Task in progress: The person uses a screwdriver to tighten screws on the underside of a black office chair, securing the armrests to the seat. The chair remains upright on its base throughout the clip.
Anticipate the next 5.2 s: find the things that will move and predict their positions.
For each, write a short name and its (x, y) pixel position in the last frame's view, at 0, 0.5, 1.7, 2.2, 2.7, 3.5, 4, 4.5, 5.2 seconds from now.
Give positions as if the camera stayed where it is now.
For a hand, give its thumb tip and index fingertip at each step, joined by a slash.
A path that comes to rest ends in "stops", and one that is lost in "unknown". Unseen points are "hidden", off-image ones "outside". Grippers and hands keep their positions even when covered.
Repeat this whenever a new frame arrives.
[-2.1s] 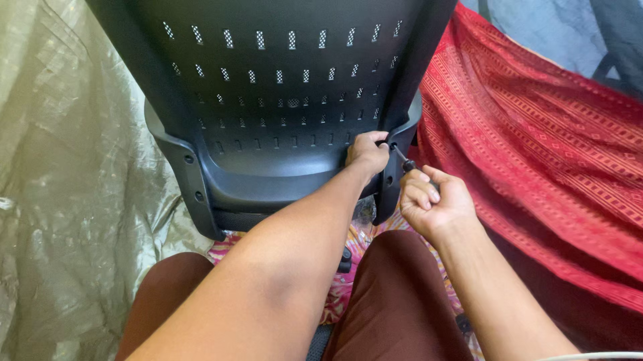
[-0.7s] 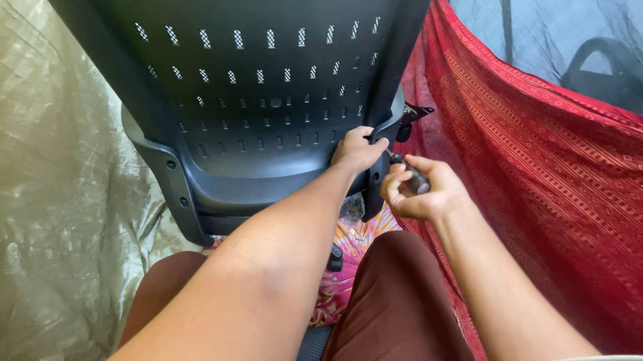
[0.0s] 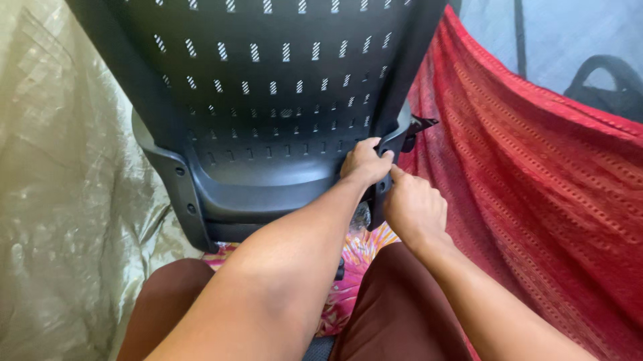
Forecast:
dark-handled screwdriver: (399, 178) (421, 174) (411, 173) (406, 171) (401, 170) (439, 187) (418, 149) (416, 142) (424, 169)
left hand: (391, 153)/(377, 139) (393, 152)/(376, 141) (391, 149)/(377, 142) (385, 145)/(377, 138) (382, 148)/(378, 140) (377, 147)/(378, 143) (385, 130)/(376, 154) (382, 130)/(376, 155) (385, 137)/(381, 144)
right hand: (397, 188)/(393, 169) (418, 162)/(401, 161) (415, 160)/(396, 166) (401, 161)/(401, 159) (400, 174)/(404, 169) (420, 182)/(427, 188) (395, 124)/(406, 142) (392, 131)/(402, 140) (408, 158)/(407, 156)

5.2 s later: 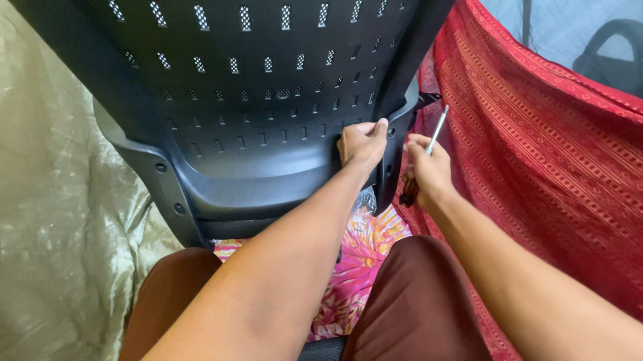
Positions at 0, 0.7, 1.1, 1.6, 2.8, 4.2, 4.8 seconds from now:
dark-handled screwdriver: (426, 155) (417, 147) (413, 145) (411, 147) (412, 159) (404, 169) (398, 170)
left hand: (385, 121)/(380, 128) (384, 132)/(384, 132) (378, 136)/(379, 125) (385, 143)/(380, 128) (383, 146)/(385, 131) (368, 119)/(367, 127) (376, 123)/(369, 127)
right hand: (409, 143)/(408, 141) (407, 118)/(405, 138) (399, 118)/(399, 138) (399, 121)/(401, 136) (396, 142)/(403, 137) (388, 145)/(395, 158) (383, 144)/(386, 164)

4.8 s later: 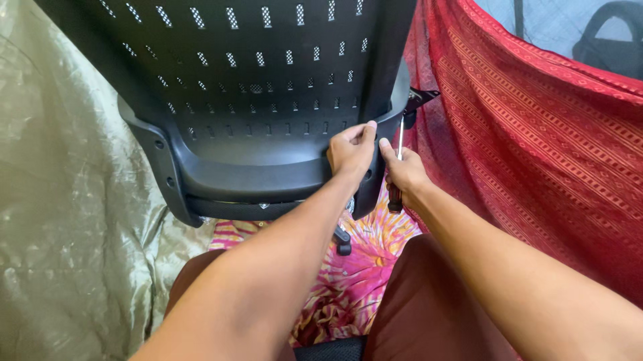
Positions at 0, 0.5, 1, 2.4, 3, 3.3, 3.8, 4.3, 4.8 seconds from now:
dark-handled screwdriver: (398, 165) (403, 176) (392, 192) (385, 197) (390, 199) (388, 193) (395, 190) (387, 194) (387, 200)
left hand: (373, 121)/(368, 127) (372, 130)/(371, 130) (367, 143)/(357, 146) (376, 143)/(370, 139) (374, 142)/(366, 137) (371, 142)/(364, 137) (371, 140)/(365, 137) (368, 144)/(367, 138) (365, 147)/(371, 139)
right hand: (382, 141)/(387, 161) (394, 168)/(395, 163) (391, 188)/(385, 197) (385, 194)/(378, 199) (384, 182)/(380, 196) (384, 197)/(392, 212) (390, 176)/(388, 186) (377, 189)/(373, 207) (379, 187)/(376, 208)

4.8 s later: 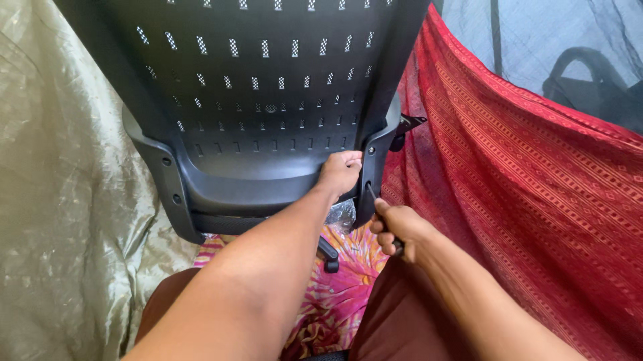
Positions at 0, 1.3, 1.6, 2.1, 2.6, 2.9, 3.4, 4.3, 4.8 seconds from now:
dark-handled screwdriver: (383, 215) (386, 214) (398, 208) (386, 207) (392, 206) (386, 206) (399, 211) (395, 207) (390, 209)
right hand: (374, 201)/(373, 222) (377, 200)/(376, 230) (397, 197)/(389, 203) (379, 211)/(389, 228) (394, 194)/(389, 203) (381, 207)/(393, 231) (399, 195)/(386, 200) (394, 191)/(393, 202) (381, 213)/(400, 228)

